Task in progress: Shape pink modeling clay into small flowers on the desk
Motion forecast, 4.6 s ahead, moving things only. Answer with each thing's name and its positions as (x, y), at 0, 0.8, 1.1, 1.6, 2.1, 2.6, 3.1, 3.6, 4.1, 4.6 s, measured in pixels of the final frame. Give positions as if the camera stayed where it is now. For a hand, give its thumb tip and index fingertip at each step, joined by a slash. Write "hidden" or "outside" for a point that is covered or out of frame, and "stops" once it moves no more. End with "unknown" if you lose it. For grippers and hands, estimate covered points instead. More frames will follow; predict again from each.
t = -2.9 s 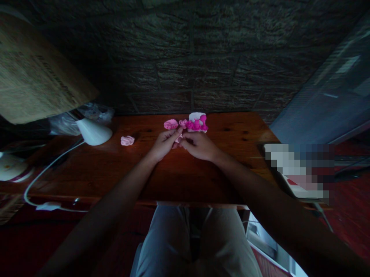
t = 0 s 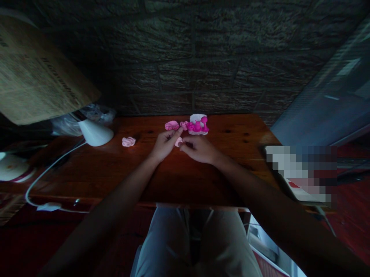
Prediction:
pale pink modeling clay piece: (179, 142) (179, 143) (178, 144) (178, 145) (178, 144) (178, 144) (180, 140) (182, 137) stops
left hand: (184, 128)/(174, 143) (186, 129)/(176, 144) (186, 129)/(177, 144) (187, 133)/(179, 148) (186, 131)/(178, 146) (186, 131)/(177, 145) (184, 129)/(177, 143) (183, 129)/(177, 141) (184, 133)/(179, 139) (186, 136)/(185, 142)
right hand: (179, 146)/(182, 152) (178, 148)/(180, 154) (178, 148)/(179, 153) (177, 151)/(178, 155) (179, 150)/(178, 153) (178, 149)/(179, 154) (181, 143)/(184, 151) (181, 137)/(183, 143) (181, 133)/(183, 137) (182, 133)/(183, 135)

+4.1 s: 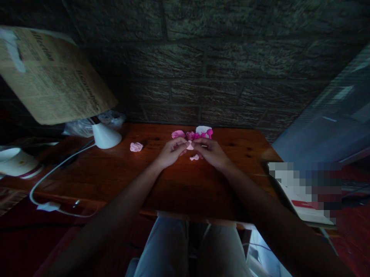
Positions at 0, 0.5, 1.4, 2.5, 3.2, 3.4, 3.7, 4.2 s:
left hand: (192, 143)/(186, 148) (193, 146)/(190, 151) (192, 144)/(190, 143) (191, 146)/(189, 148) (193, 148)/(192, 150) (194, 148)/(191, 152) (196, 152)/(193, 155) (195, 149)/(193, 154)

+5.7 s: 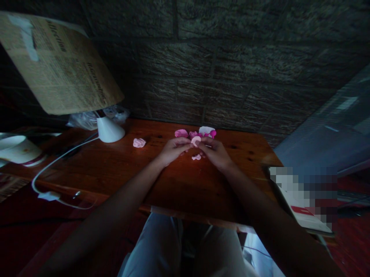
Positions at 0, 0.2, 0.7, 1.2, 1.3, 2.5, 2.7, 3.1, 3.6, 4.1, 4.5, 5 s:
pale pink modeling clay piece: (196, 141) (197, 143) (195, 145) (196, 148) (196, 148) (194, 149) (194, 151) (193, 149) (194, 148) stops

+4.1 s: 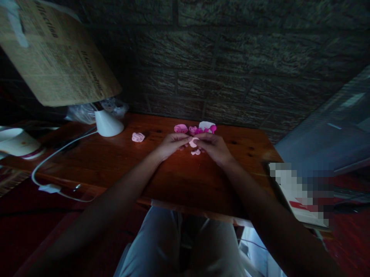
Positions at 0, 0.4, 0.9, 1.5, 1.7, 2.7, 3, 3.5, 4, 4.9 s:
left hand: (194, 139)/(193, 142) (194, 138)/(192, 144) (195, 138)/(191, 144) (196, 139)/(191, 147) (197, 139)/(194, 147) (196, 138)/(193, 148) (195, 135)/(194, 148) stops

